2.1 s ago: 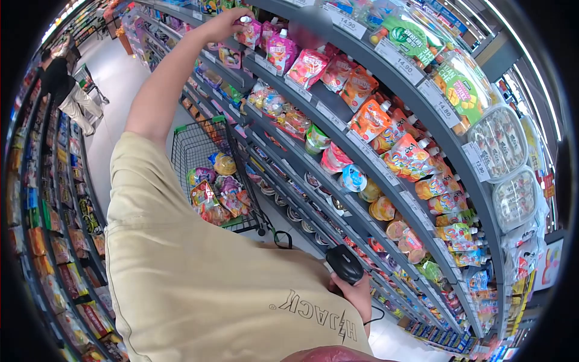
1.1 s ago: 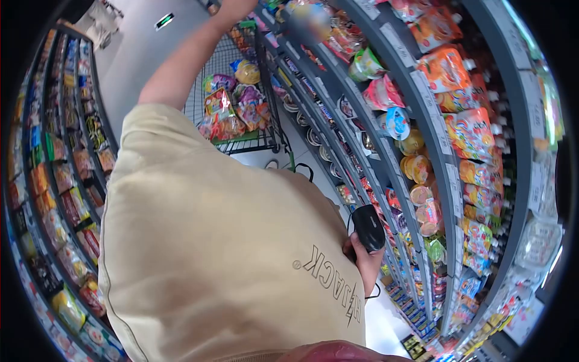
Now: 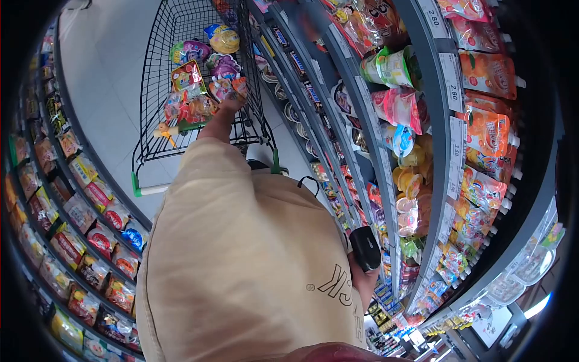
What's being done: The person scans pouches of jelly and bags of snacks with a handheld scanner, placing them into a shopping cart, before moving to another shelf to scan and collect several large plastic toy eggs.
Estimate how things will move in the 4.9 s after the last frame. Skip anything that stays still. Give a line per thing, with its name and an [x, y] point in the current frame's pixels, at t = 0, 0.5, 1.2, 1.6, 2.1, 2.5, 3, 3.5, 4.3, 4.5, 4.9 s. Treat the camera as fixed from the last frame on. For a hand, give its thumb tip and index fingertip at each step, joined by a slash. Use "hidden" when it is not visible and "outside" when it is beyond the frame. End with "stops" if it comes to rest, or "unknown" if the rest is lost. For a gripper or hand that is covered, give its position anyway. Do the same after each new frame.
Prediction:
black handheld barcode scanner: [365, 248] [364, 249] [378, 261] [395, 281] [398, 287] [401, 286] [402, 285] [399, 286] [396, 286] stops
pink Cici jelly pouch: [223, 89] [222, 89] [366, 188] [411, 256] [424, 270] [425, 273] [445, 268] [453, 266] [469, 253] [468, 241] [462, 239]
left hand: [245, 102]/[232, 94] [236, 99]/[229, 98] [358, 204]/[367, 175] [399, 266]/[423, 250] [414, 279]/[435, 267] [415, 281]/[435, 272] [436, 274]/[454, 271] [445, 271]/[461, 269] [458, 261]/[476, 261] [459, 247]/[473, 247] [457, 243]/[470, 246]
right hand: [349, 256]/[361, 244] [349, 256]/[357, 247] [365, 268]/[365, 268] [383, 286]/[386, 280] [389, 291]/[390, 288] [392, 290]/[393, 287] [393, 290]/[394, 286] [390, 291]/[391, 287] [387, 290]/[387, 288] stops

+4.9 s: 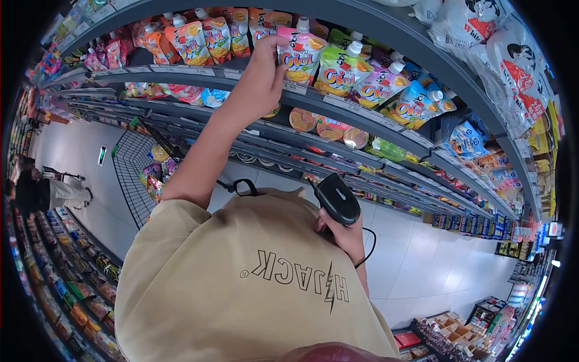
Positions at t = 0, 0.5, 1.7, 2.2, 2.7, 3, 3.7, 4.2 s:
black handheld barcode scanner: [337, 199] [325, 182] [198, 188] [195, 195] [184, 190] [173, 192] [187, 187] [230, 174]
orange Cici jelly pouch: hidden hidden [171, 180] [182, 181] [184, 181] [182, 178] [150, 170] [155, 139]
left hand: [281, 66]/[283, 44] [196, 127]/[191, 111] [182, 183]/[181, 182] [194, 177]/[194, 179] [200, 177]/[197, 178] [194, 176]/[190, 177] [150, 177]/[150, 173] [161, 156]/[151, 132]
right hand: [319, 212]/[321, 206] [312, 197]/[313, 196] [193, 205]/[201, 197] [188, 209]/[200, 205] [176, 206]/[186, 199] [165, 207]/[171, 204] [177, 203]/[184, 204] [220, 192]/[224, 192]

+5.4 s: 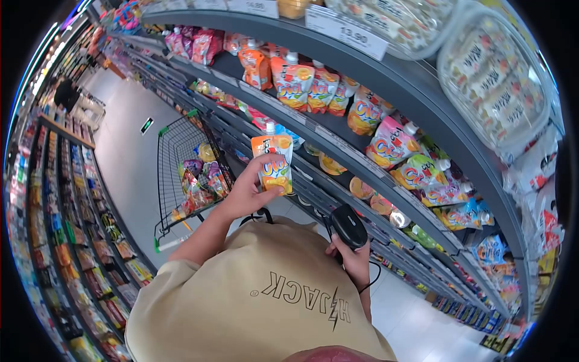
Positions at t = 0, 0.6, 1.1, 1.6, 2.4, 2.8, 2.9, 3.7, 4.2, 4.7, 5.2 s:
black handheld barcode scanner: [348, 226] [328, 224] [340, 235] [344, 251] [355, 255] [354, 254] [354, 254] [355, 254] [356, 253] [357, 255] [355, 258]
orange Cici jelly pouch: [273, 163] [242, 147] [296, 207] [308, 230] [322, 236] stops
red-orange Cici jelly pouch: [292, 82] [292, 82] [292, 82] [292, 82] [278, 78] [276, 79] [279, 80] hidden hidden hidden hidden
red-orange Cici jelly pouch: [322, 90] [322, 90] [322, 90] [322, 90] [322, 90] [322, 90] [322, 90] [304, 85] [305, 89] [304, 90] [302, 99]
left hand: [280, 191]/[281, 161] [256, 179]/[247, 141] [282, 233]/[295, 213] [288, 237]/[297, 208] [266, 59]/[269, 52] [274, 57]/[277, 45] [284, 62]/[287, 52] [294, 57]/[298, 50] [307, 68]/[306, 50] [318, 74]/[313, 55] [336, 68]/[336, 57]
right hand: [334, 235]/[333, 235] [313, 233]/[313, 234] [310, 236]/[321, 228] [315, 239]/[325, 242] [328, 243]/[337, 246] stops

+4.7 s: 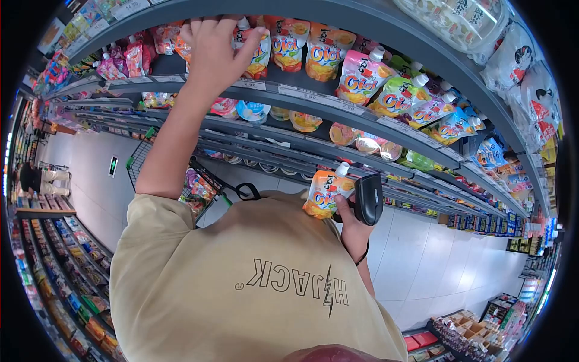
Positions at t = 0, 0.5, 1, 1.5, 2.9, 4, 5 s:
black handheld barcode scanner: [367, 199] [367, 202] [369, 205] [368, 204] [373, 188] [382, 190] [320, 174]
orange Cici jelly pouch: [328, 194] [327, 196] [329, 198] [328, 198] [329, 189] [323, 71] [318, 65]
left hand: [264, 31]/[252, 15] [280, 21]/[277, 10] [284, 16]/outside [267, 21]/[267, 1] [318, 155]/[323, 143] [304, 51]/[305, 48] [156, 197]/[153, 195]
right hand: [336, 198]/[347, 197] [335, 201]/[347, 199] [337, 203]/[348, 201] [336, 204]/[349, 199] [340, 191]/[353, 187] [356, 195]/[363, 192] [303, 186]/[307, 183]

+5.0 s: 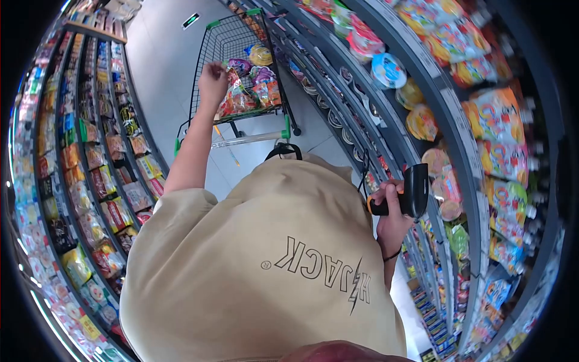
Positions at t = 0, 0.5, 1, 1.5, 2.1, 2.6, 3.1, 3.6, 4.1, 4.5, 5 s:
black handheld barcode scanner: [413, 191] [365, 144] [344, 130] [338, 125] [333, 112] [352, 128] [380, 152] [323, 96] [271, 72] [290, 72] [338, 80]
orange fruit-pulp drink pouch: [272, 92] [272, 92] [274, 89] [275, 90] [253, 75] [310, 129] [339, 138] [289, 93] [250, 75] [276, 63] [308, 68]
red Cici jelly pouch: [261, 94] [261, 94] [266, 94] [267, 93] [240, 78] [277, 144] [263, 136] [214, 144] [196, 115] [180, 149] [176, 146]
black wire shopping cart with green trim: [239, 81] [239, 81] [239, 81] [239, 81] [239, 81] [239, 81] [239, 81] [239, 81] [239, 81] [229, 71] [227, 65]
left hand: [225, 70]/[222, 66] [252, 97]/[249, 92] [273, 91]/[261, 80] [272, 85]/[268, 83] [246, 72]/[238, 68] [297, 115]/[291, 113] [254, 85]/[266, 87] [250, 96]/[275, 91] [215, 81]/[229, 82] [198, 130]/[190, 136] [197, 130]/[190, 136]
right hand: [391, 186]/[397, 186] [339, 145]/[347, 145] [323, 135]/[329, 134] [318, 132]/[324, 129] [311, 121]/[314, 116] [313, 151]/[328, 118] [343, 159]/[357, 157] [284, 106]/[300, 101] [238, 84]/[254, 83] [261, 70]/[277, 62] [304, 71]/[320, 56]

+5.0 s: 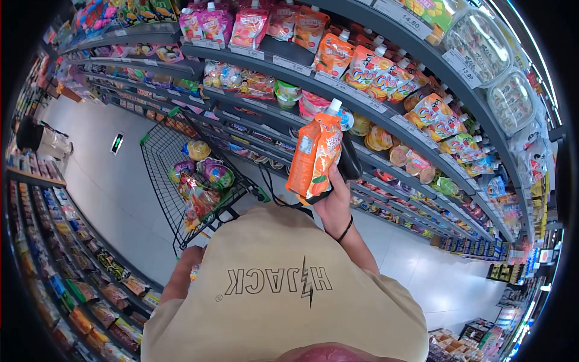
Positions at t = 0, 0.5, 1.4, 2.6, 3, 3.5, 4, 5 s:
black handheld barcode scanner: [350, 159] [361, 137] [313, 113] [308, 121] [304, 121] [296, 117] [294, 112] [305, 119]
orange fruit-pulp drink pouch: [316, 157] [331, 138] [281, 120] [252, 93] [249, 100] [244, 104] [245, 100] [260, 104]
red Cici jelly pouch: [194, 271] [197, 266] [221, 147] [234, 133] [231, 142] [222, 148] [218, 143] [213, 105]
black wire shopping cart with green trim: [193, 176] [190, 175] [161, 137] stops
left hand: [207, 247]/[201, 255] [206, 240]/[201, 248] [230, 127]/[234, 114] [234, 77]/[280, 79] [230, 82]/[273, 88] [223, 94]/[248, 95] [224, 97]/[239, 98] [256, 84]/[251, 85]
right hand: [330, 165]/[324, 146] [349, 144]/[339, 126] [293, 127]/[294, 109] [269, 144]/[287, 128] [267, 144]/[278, 125] [263, 139]/[274, 116] [266, 130]/[277, 119] [265, 134]/[281, 119]

